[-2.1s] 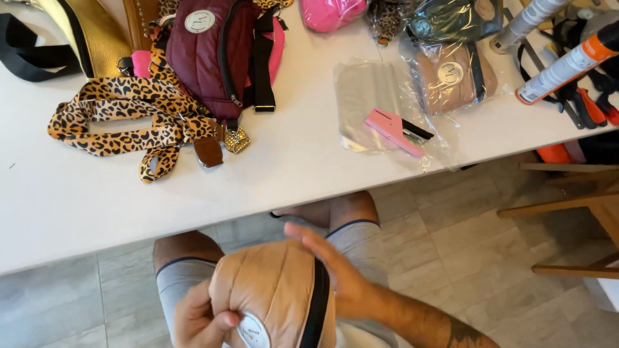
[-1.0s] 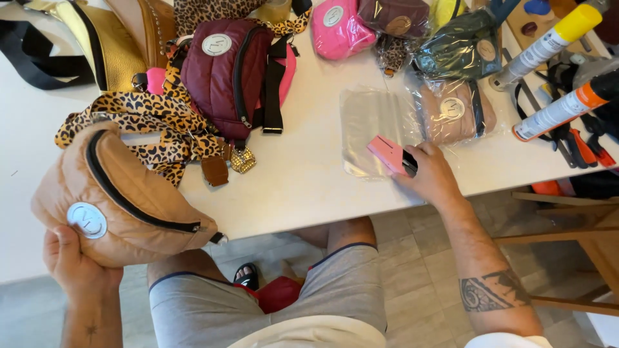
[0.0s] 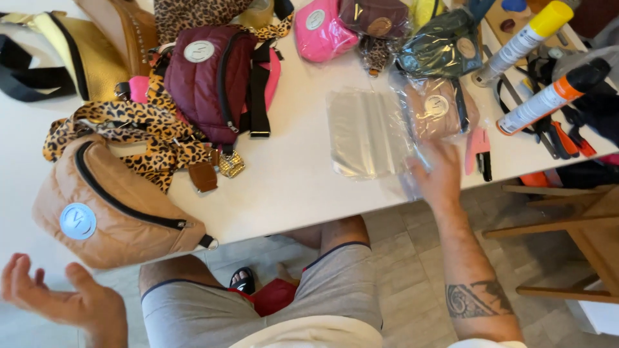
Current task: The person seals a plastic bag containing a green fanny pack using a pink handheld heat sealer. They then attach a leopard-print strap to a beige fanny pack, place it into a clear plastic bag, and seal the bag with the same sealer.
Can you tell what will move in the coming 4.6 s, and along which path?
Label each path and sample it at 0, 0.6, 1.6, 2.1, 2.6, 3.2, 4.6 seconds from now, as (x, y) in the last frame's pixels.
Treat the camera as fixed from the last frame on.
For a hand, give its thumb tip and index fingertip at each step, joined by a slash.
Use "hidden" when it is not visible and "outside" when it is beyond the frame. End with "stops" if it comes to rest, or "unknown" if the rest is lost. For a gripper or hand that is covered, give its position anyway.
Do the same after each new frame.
clear plastic bag: (368, 133) (364, 122) (278, 225) (230, 282) (272, 272) (267, 283) (281, 238)
left hand: (64, 264)/(24, 259) (165, 279)/(156, 268) (222, 224)/(224, 207) (224, 242)/(228, 237) (232, 277)/(229, 267) (241, 295)/(245, 268) (231, 269)/(225, 255)
right hand: (414, 161)/(427, 145) (389, 95)/(388, 97) (281, 214)/(276, 180) (266, 274)/(254, 196) (306, 221)/(301, 222) (285, 263)/(284, 249) (337, 186)/(332, 186)

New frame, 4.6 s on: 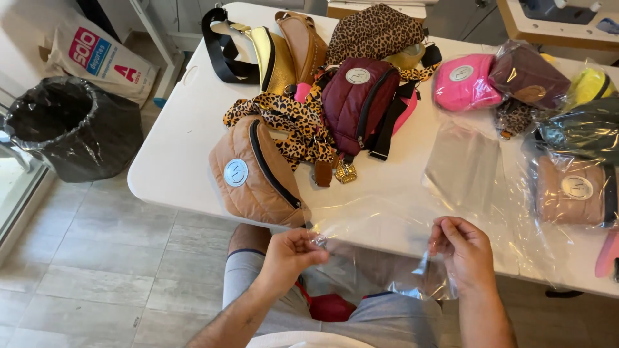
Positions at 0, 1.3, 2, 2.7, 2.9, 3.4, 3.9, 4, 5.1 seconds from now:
beige quilted fanny pack: (254, 174) (254, 174) (254, 174) (254, 174) (254, 174) (254, 174) (236, 209) (225, 213) (200, 154)
clear plastic bag: (377, 246) (407, 237) (427, 224) (455, 167) stops
leopard-print strap with leather ends: (285, 124) (285, 124) (285, 124) (285, 124) (285, 125) (275, 108) (318, 156) (321, 161) (396, 245)
left hand: (328, 254)/(326, 240) (386, 226)/(387, 219) (447, 314)/(440, 318) (425, 212)/(440, 200) (348, 179)/(351, 171) (341, 134)/(345, 115) (294, 197)/(285, 164) (261, 194)/(258, 165) (402, 277)/(412, 236)
right hand: (442, 222)/(437, 222) (390, 274)/(398, 255) (451, 198)/(446, 183) (439, 230)/(461, 220) (425, 245)/(424, 239) (387, 230)/(380, 228) (395, 166)/(388, 172) (407, 164)/(396, 168) (457, 271)/(418, 249)

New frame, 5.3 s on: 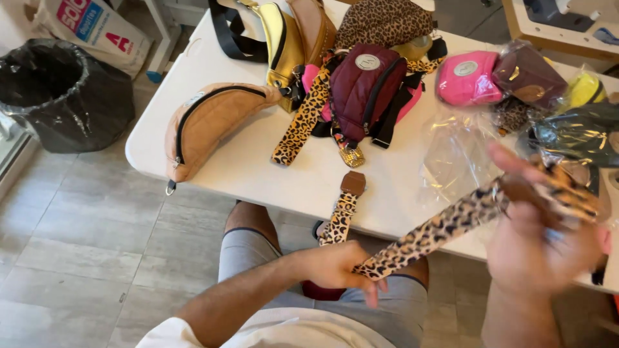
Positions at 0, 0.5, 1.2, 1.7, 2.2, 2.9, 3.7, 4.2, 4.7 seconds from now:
leopard-print strap with leather ends: (426, 237) (399, 235) (465, 194) (459, 205) (416, 214) (402, 321) (435, 204) (355, 262) (373, 256)
left hand: (374, 282)/(378, 292) (284, 282)/(302, 279) (383, 276)/(393, 246) (332, 310)/(340, 299) (282, 315)/(303, 338) (251, 255)/(248, 237) (354, 290)/(353, 305) (230, 228)/(284, 201) (365, 286)/(361, 273)
right hand: (518, 214)/(513, 177) (447, 235)/(493, 200) (528, 176)/(525, 141) (572, 105)/(528, 61) (534, 134)/(516, 108) (473, 347)/(495, 341) (483, 178)/(469, 153) (389, 286)/(411, 291) (390, 252)/(369, 264)

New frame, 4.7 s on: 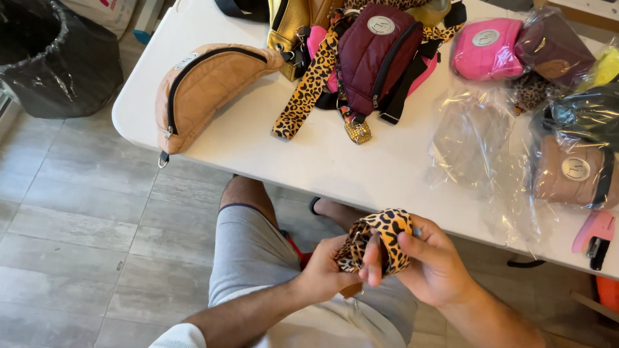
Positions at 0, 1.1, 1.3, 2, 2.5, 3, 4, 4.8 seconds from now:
beige quilted fanny pack: (208, 90) (208, 90) (208, 90) (208, 90) (208, 90) (208, 90) (177, 64) (260, 95)
leopard-print strap with leather ends: (377, 242) (371, 222) (356, 230) (323, 247) (314, 251) (256, 227) (144, 152) (224, 147)
left hand: (366, 270)/(362, 256) (350, 267)/(365, 283) (331, 250)/(360, 279) (341, 262)/(347, 231) (329, 267)/(332, 229) (285, 236)/(270, 203) (130, 137)/(136, 129) (211, 135)/(220, 123)
right hand: (399, 240)/(374, 251) (368, 296)/(365, 212) (354, 260)/(374, 246) (338, 259)/(333, 271) (341, 258)/(325, 251) (269, 225)/(278, 230) (142, 118)/(151, 124) (316, 110)/(314, 116)

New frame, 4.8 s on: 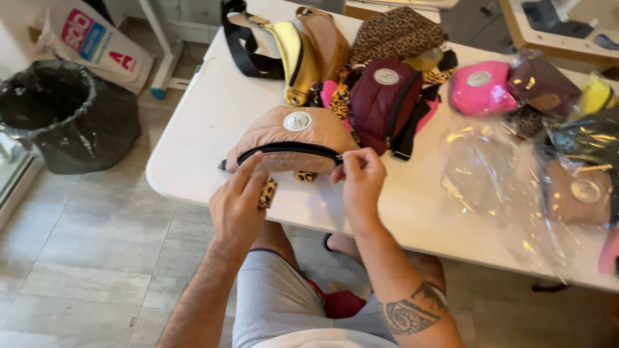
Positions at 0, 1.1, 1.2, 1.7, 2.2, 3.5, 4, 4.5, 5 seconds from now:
beige quilted fanny pack: (293, 143) (321, 172) (316, 174) (319, 190) (331, 197) (349, 233) (353, 259) (410, 198) (413, 201)
leopard-print strap with leather ends: (267, 192) (321, 229) (314, 213) (292, 184) hidden hidden hidden hidden hidden
left hand: (254, 183)/(263, 171) (322, 224)/(325, 209) (324, 226)/(318, 205) (311, 173)/(299, 169) (323, 163)/(312, 169) (302, 284)/(299, 251) (328, 257)/(337, 244) (386, 268)/(375, 221) (399, 266)/(395, 217)
right hand: (346, 153)/(345, 159) (356, 179)/(362, 172) (349, 183)/(356, 176) (331, 218)/(337, 211) (333, 211)/(338, 207) (365, 204)/(373, 208) (395, 212)/(407, 211) (474, 204)/(471, 192) (429, 242)/(419, 229)

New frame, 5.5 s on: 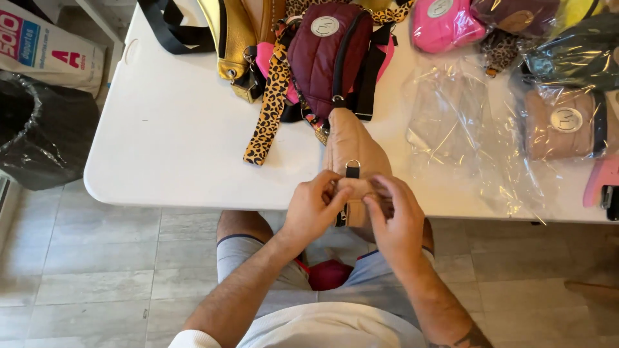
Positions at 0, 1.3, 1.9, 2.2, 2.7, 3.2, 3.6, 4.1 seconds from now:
beige quilted fanny pack: (356, 169) (368, 147) (362, 149) (363, 147) (337, 249) (319, 266) (354, 299) (358, 267)
clear plastic bag: (447, 116) (453, 199) (438, 236) (440, 212) (432, 145) (398, 136) (398, 136) (407, 142)
left hand: (350, 194)/(341, 186) (379, 213)/(376, 185) (351, 205)/(368, 170) (361, 177)/(366, 169) (314, 244)/(315, 217) (291, 250)/(292, 246) (333, 254)/(342, 259) (364, 166)/(379, 151)
right hand: (360, 204)/(367, 185) (527, 182)/(521, 197) (491, 231)/(482, 238) (496, 218)/(489, 215) (464, 124)/(459, 126) (376, 218)/(374, 179) (359, 345)/(343, 301) (369, 233)/(359, 228)

